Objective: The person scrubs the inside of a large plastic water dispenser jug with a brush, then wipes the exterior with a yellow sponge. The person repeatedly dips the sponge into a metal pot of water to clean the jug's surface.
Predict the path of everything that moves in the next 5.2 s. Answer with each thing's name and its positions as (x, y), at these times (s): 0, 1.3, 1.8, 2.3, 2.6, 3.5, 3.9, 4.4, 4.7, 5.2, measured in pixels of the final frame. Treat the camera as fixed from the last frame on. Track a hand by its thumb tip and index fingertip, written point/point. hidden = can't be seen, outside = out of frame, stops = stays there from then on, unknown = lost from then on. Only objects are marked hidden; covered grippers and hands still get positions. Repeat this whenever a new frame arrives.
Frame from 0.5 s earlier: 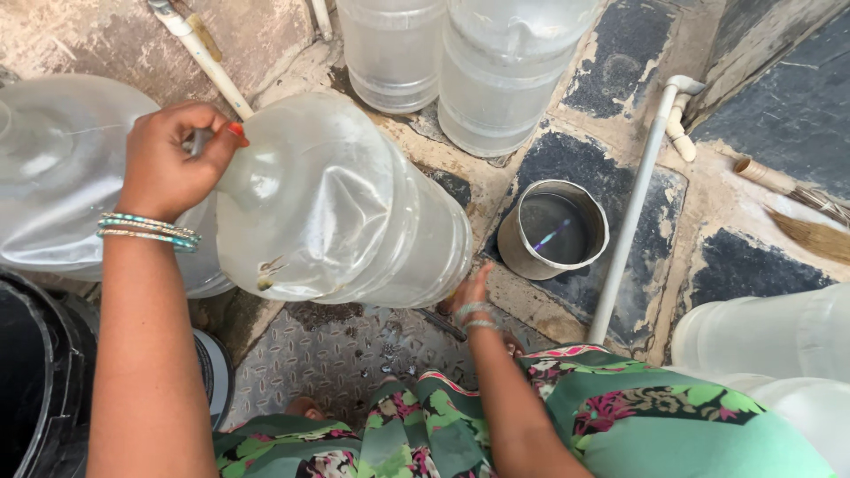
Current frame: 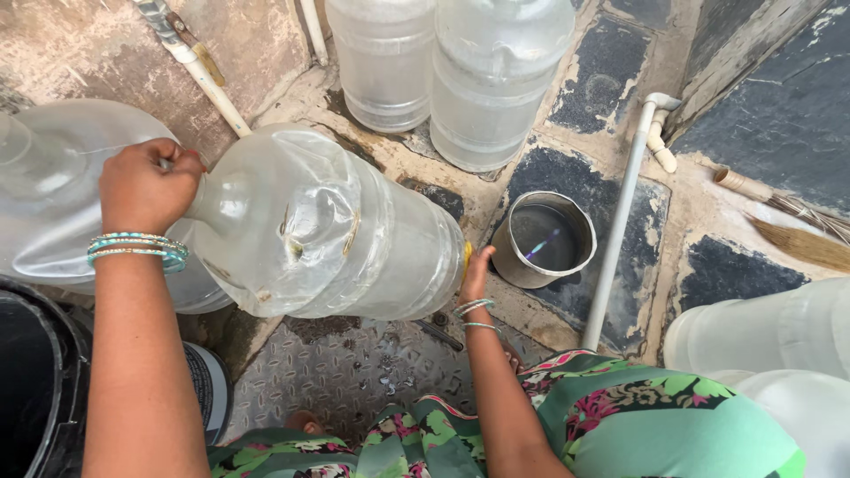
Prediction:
dented clear plastic water jug: (325, 228) (336, 223) (339, 225) (339, 224) (343, 222) (349, 223) (342, 221) (340, 219) (339, 221) (336, 213)
yellow sponge: (466, 252) (488, 214) (508, 212) (527, 209) (537, 208) (490, 187) (417, 199) (360, 272) (372, 225) (417, 221)
left hand: (190, 157)/(189, 165) (201, 148)/(198, 159) (214, 144)/(210, 153) (212, 146)/(210, 155) (225, 142)/(221, 151) (247, 138)/(243, 146) (247, 137)/(244, 144) (220, 140)/(216, 148) (234, 141)/(224, 143) (218, 142)/(209, 148)
right hand: (494, 241)/(459, 233) (507, 192)/(503, 197) (527, 221)/(531, 216) (511, 230)/(511, 226) (541, 194)/(541, 184) (501, 182)/(490, 173) (433, 198)/(428, 190) (358, 286)/(347, 282) (360, 254)/(359, 232) (398, 252)/(428, 213)

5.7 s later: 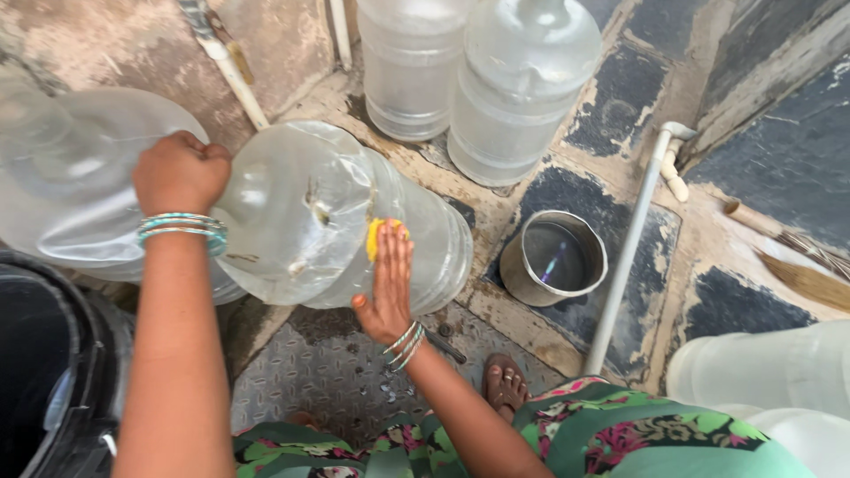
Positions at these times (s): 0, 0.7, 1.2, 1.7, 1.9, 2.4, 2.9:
dented clear plastic water jug: (339, 220) (347, 229) (351, 221) (348, 226) (350, 224) (345, 216) (358, 222)
yellow sponge: (377, 238) (390, 232) (400, 228) (397, 243) (396, 250) (393, 265) (393, 227)
left hand: (211, 147)/(202, 152) (245, 143)/(211, 158) (250, 149)/(202, 138) (237, 154)/(213, 156) (235, 152)/(213, 150) (237, 149)/(204, 151) (262, 150)/(234, 149)
right hand: (365, 280)/(395, 233) (516, 264)/(463, 257) (392, 285)/(410, 227) (507, 259)/(460, 254) (499, 274)/(466, 262) (363, 308)/(398, 258) (348, 296)/(388, 234)

